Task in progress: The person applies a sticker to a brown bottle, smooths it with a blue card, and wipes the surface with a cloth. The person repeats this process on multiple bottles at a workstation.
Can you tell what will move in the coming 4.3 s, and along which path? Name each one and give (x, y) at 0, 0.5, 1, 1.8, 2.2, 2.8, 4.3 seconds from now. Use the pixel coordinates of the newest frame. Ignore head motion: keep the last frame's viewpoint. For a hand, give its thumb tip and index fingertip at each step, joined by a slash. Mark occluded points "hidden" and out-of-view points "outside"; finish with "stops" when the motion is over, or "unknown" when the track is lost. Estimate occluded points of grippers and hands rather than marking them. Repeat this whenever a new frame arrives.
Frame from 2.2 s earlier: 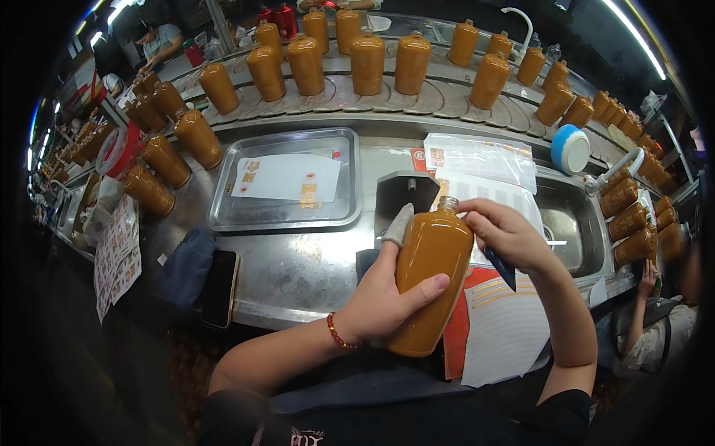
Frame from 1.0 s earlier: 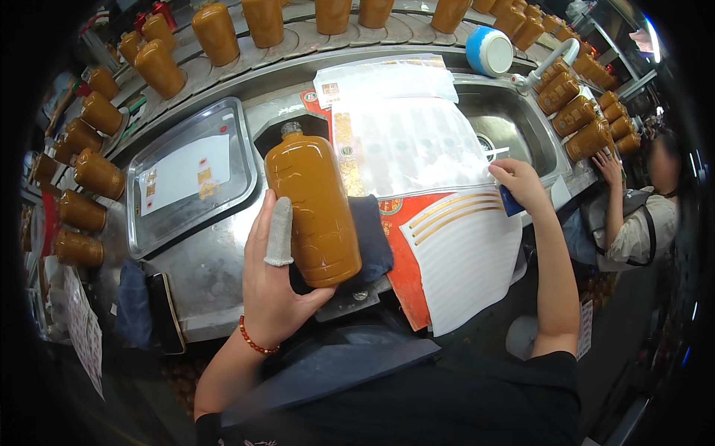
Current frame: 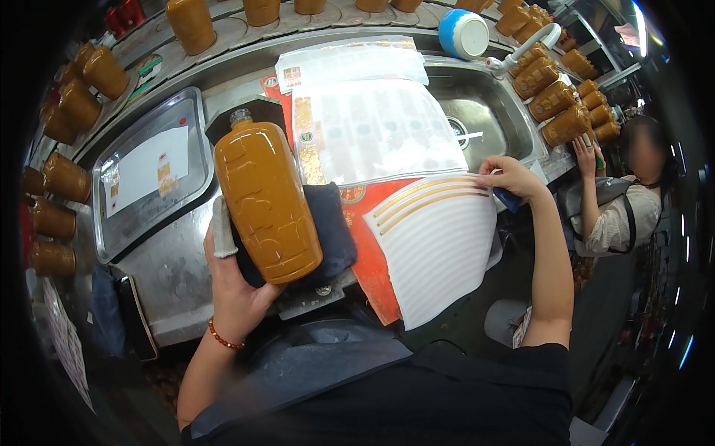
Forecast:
blue card: (507, 200) (508, 196) hidden hidden hidden (377, 305) (375, 301)
gold sticker strip: (427, 188) (431, 184) (405, 215) (363, 263) (341, 267) (307, 273) (310, 270)
left hand: (285, 270)/(229, 208) (292, 270)/(233, 199) (318, 299)/(222, 196) (284, 300)/(263, 237) (335, 310)/(329, 291) (289, 289)/(259, 244) (290, 282)/(249, 231)
right hand: (477, 181)/(482, 180) (485, 169)/(489, 171) (451, 235)/(456, 226) (466, 234)/(464, 230) (363, 306)/(347, 269) (333, 273)/(343, 270) (328, 264)/(346, 262)

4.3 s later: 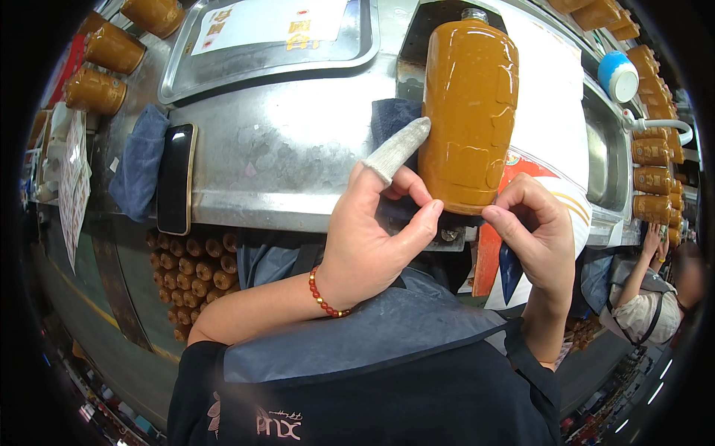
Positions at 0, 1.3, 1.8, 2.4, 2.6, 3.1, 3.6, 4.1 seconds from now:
blue card: (509, 271) (517, 264) (520, 263) (527, 265) (527, 263) (520, 260) (513, 256) (528, 257)
gold sticker strip: (463, 209) (482, 208) (480, 208) (481, 211) (473, 210) (458, 211) (464, 213) hidden
left hand: (430, 211)/(413, 134) (419, 254)/(419, 252) (416, 251)/(434, 214) (462, 206)/(464, 142) (464, 214)/(465, 122) (456, 217)/(446, 109) (428, 242)/(429, 204) (467, 209)/(487, 199)
right hand: (482, 212)/(498, 219) (494, 210)/(510, 219) (497, 211)/(511, 218) (497, 216)/(509, 215) (496, 214)/(510, 216) (488, 210)/(501, 212) (477, 210)/(489, 212) (493, 213)/(503, 214)

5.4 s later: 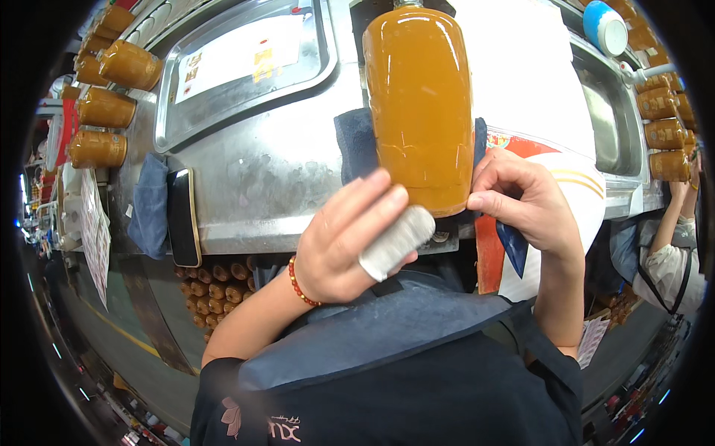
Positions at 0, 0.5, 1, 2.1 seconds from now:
blue card: (512, 246) (530, 264) (521, 258) (520, 265)
left hand: (415, 250)/(407, 200) (438, 210)/(410, 109) (439, 224)/(400, 109) (444, 221)/(402, 104)
right hand: (468, 202)/(483, 201) (488, 216)/(503, 216) (480, 207)/(491, 207) (479, 211)/(491, 213)

